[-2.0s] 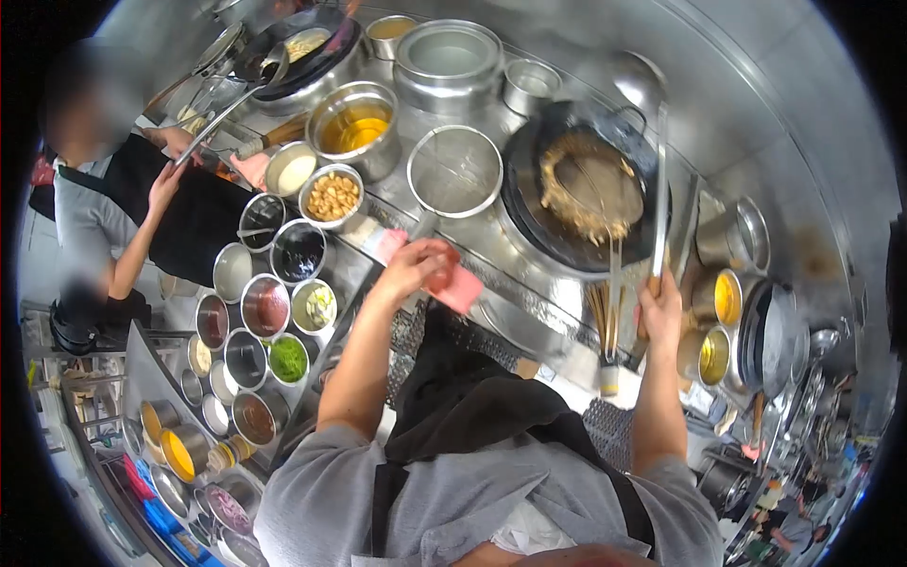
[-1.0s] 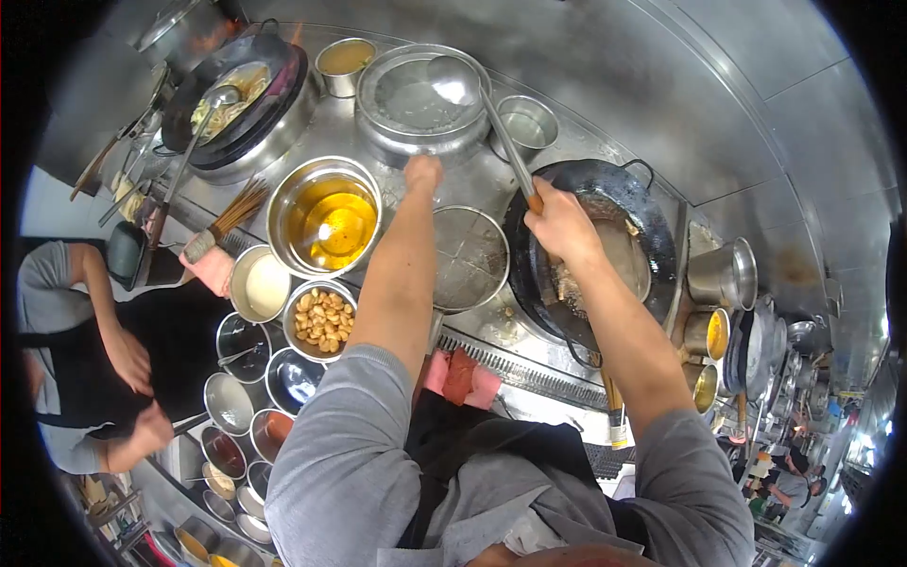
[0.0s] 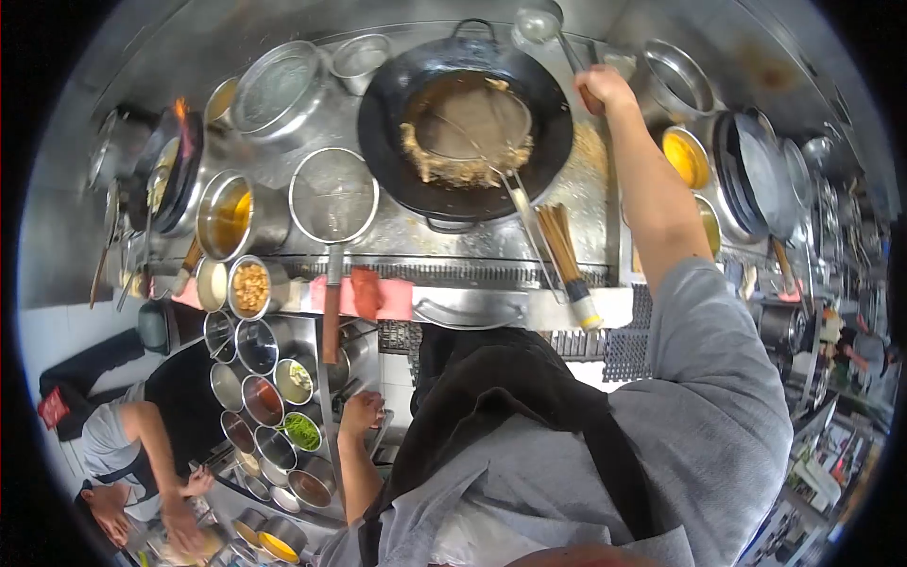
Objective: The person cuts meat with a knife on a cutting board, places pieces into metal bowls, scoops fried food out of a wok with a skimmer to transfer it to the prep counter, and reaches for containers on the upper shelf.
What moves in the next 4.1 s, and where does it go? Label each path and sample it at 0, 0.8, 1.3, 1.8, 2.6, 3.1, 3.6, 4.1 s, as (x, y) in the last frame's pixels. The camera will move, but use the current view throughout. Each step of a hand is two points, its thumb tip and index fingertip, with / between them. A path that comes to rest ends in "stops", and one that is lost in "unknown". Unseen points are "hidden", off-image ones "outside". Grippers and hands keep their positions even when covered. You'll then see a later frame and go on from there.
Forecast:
long steel ladle with wooden grip: (563, 45) (641, 278) (542, 109) (274, 90) (483, 21) (616, 204) (604, 287) hidden
left hand: (378, 399)/(378, 394) (457, 328)/(453, 320) (458, 341)/(452, 327) (403, 443)/(403, 444) (378, 445)/(380, 438) (369, 411)/(369, 403) (408, 445)/(406, 437) (494, 467)/(495, 463)
right hand: (576, 80)/(579, 84) (643, 371)/(655, 341) (588, 236)/(600, 193) (301, 112)/(303, 110) (495, 43)/(496, 48) (636, 294)/(640, 270) (620, 349)/(624, 326) (468, 437)/(461, 434)

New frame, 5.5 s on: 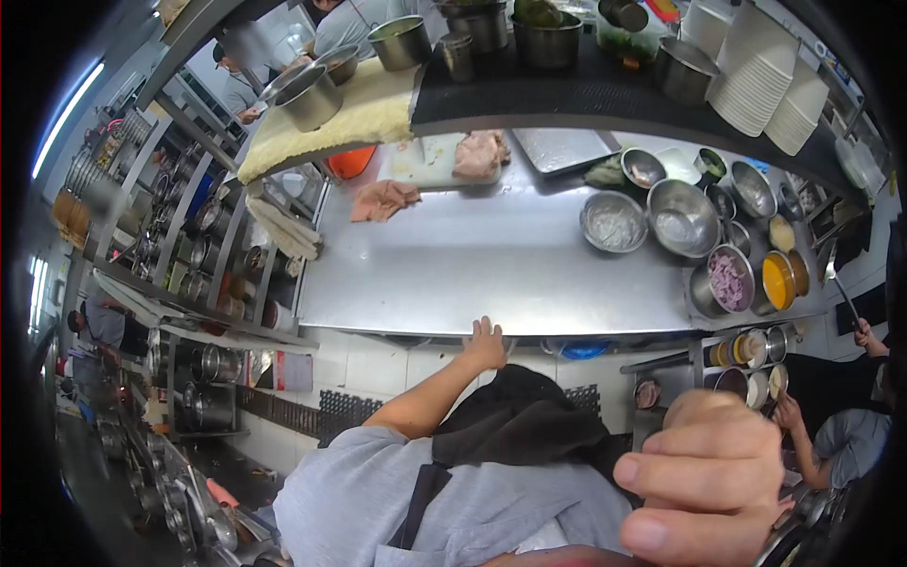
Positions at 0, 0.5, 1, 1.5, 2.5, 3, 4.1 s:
left hand: (499, 355)/(495, 324) (516, 344)/(512, 314) (532, 335)/(523, 316) (535, 332)/(530, 318) (661, 337)/(660, 327) (673, 336)/(669, 332) (648, 346)/(664, 318)
right hand: outside/(634, 534) (628, 459)/(628, 459) (591, 474)/(593, 471) (627, 448)/(629, 442) (597, 524)/(600, 518) (537, 527)/(533, 526) (498, 543)/(491, 555)

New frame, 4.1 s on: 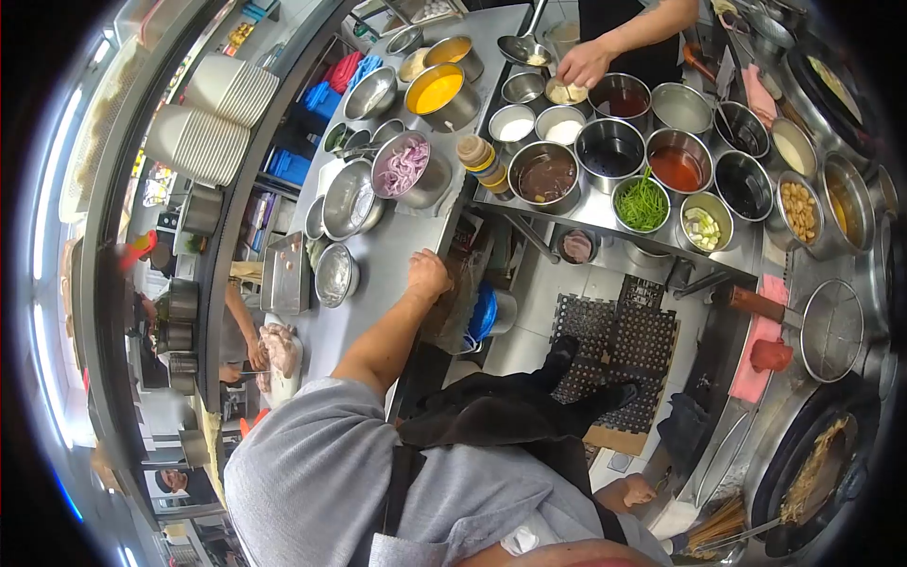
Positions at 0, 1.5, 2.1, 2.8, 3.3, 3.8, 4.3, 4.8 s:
mesh skimmer with metal handle: (818, 485) (818, 485) (818, 485) (818, 485) (811, 491) hidden (826, 481) (837, 468)
batch of fried meat strips: (811, 475) (811, 475) (811, 475) (811, 475) (811, 475) (811, 475) (830, 445) (839, 434)
left hand: (444, 277)/(421, 253) (406, 401)/(387, 381) (473, 448)/(473, 441) (450, 421)/(451, 417) (477, 373)/(479, 372) (536, 394)/(537, 392) (719, 295)/(720, 268) (777, 332)/(775, 331)
right hand: (641, 483)/(653, 493) (617, 347)/(623, 339) (630, 376)/(634, 364) (611, 452)/(617, 443) (714, 547)/(735, 557) outside (754, 549)/(763, 538) (761, 535)/(768, 529)

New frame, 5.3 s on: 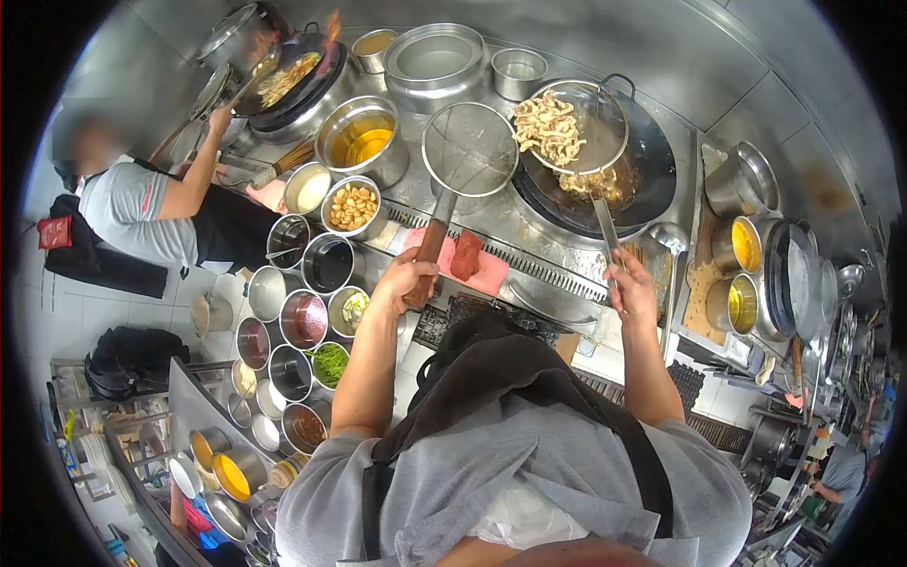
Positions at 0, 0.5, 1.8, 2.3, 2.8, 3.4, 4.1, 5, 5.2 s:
mesh skimmer with metal handle: (581, 130) (482, 147) (587, 142) (533, 129) (449, 154) (635, 134) (672, 145) (659, 161) (647, 155)
wire strainer with wooden handle: (469, 153) (461, 187) (463, 164) (464, 171) (446, 188) (456, 161) stops
batch of fried meat strips: (547, 129) (466, 174) (468, 160) (483, 156) (453, 180) (462, 157) stops
left hand: (435, 267)/(434, 255) (432, 291)/(435, 284) (432, 276)/(434, 270) (435, 278)/(437, 272) (423, 296)/(428, 286) (414, 258)/(415, 260) (499, 218)/(493, 211) (318, 224)/(319, 217) (449, 219)/(451, 214)
right hand: (613, 266)/(614, 250) (583, 288)/(580, 262) (615, 271)/(616, 252) (608, 283)/(609, 260) (580, 272)/(570, 246) (669, 282)/(676, 260) (699, 293)/(705, 279) (686, 312)/(695, 294) (680, 304)/(688, 285)

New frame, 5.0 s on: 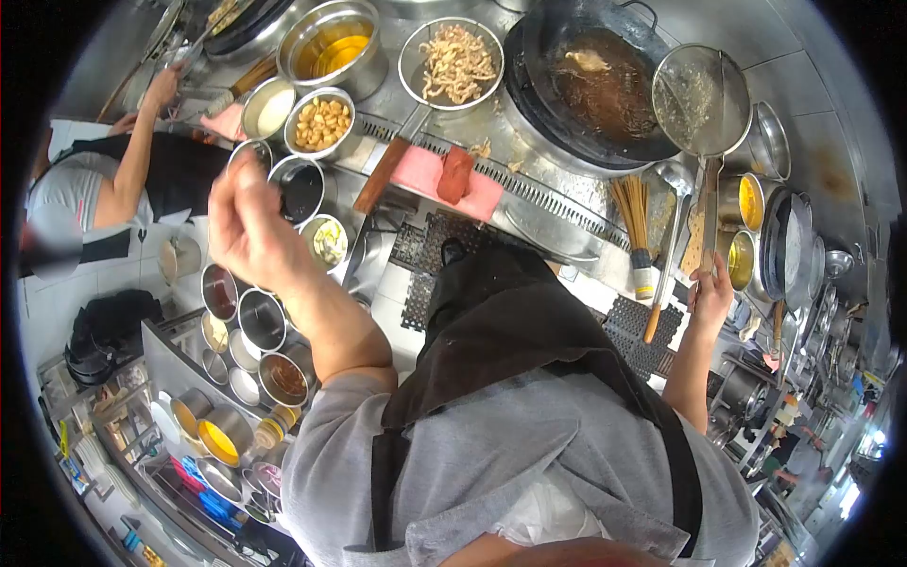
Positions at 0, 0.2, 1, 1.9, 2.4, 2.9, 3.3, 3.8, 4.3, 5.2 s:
mesh skimmer with metal handle: (701, 105) (690, 95) (691, 90) (717, 117) (725, 106) (637, 85) (598, 62) (470, 46) (666, 42) (617, 48)
left hand: (270, 157)/(272, 146) (443, 136)/(446, 129) (494, 143)/(489, 144) (516, 163)/(511, 160) (536, 105)/(516, 89) (391, 188)/(368, 182) (388, 192)/(382, 185) (403, 185)/(400, 184) (403, 190)/(400, 189) (487, 258)/(476, 251)
right hand: (703, 270)/(713, 252) (699, 261)/(707, 241) (697, 263)/(705, 242) (704, 288)/(714, 269) (704, 266)/(717, 248) (633, 196)/(633, 181) (628, 220)/(629, 200) (576, 199)/(575, 168) (684, 217)/(694, 191) (647, 155)/(646, 151)

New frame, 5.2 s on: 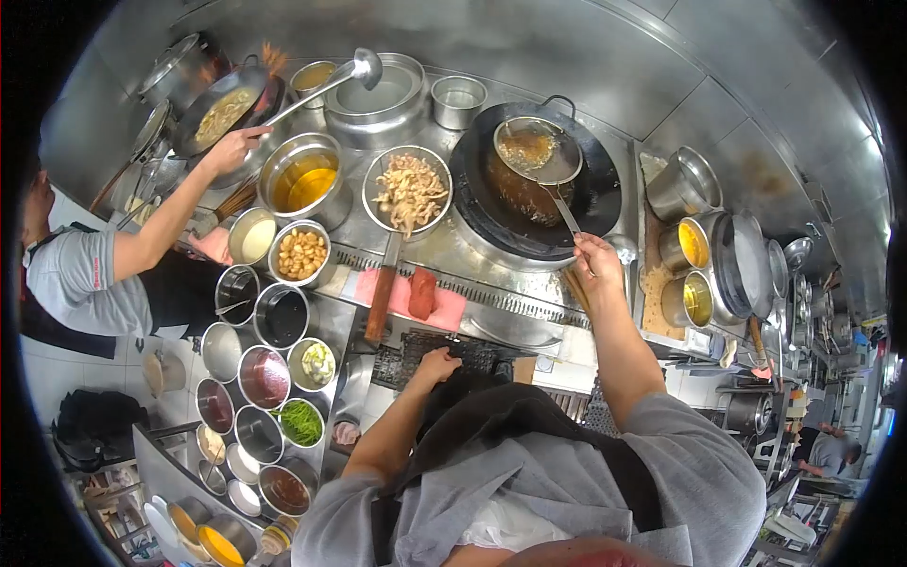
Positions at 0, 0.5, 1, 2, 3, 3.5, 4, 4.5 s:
mesh skimmer with metal handle: (539, 153) (660, 138) (648, 131) (560, 129) (559, 144) (562, 196) stops
wire strainer with wooden handle: (407, 193) (407, 193) (407, 193) (408, 204) (402, 297) (416, 486) outside outside
batch of fried meat strips: (410, 191) (410, 191) (410, 191) (412, 202) (404, 297) (421, 488) outside outside
left hand: (461, 363)/(451, 359) (492, 361)/(485, 356) (355, 314)/(358, 320) (386, 292)/(389, 286) (473, 444)/(460, 426) (511, 547)/(500, 538) outside outside
right hand: (579, 240)/(578, 236) (674, 252)/(678, 237) (673, 261)/(677, 240) (600, 233)/(598, 222) (650, 263)/(645, 244) (544, 351)/(530, 336) (518, 484)/(508, 478) (513, 450)/(514, 443)

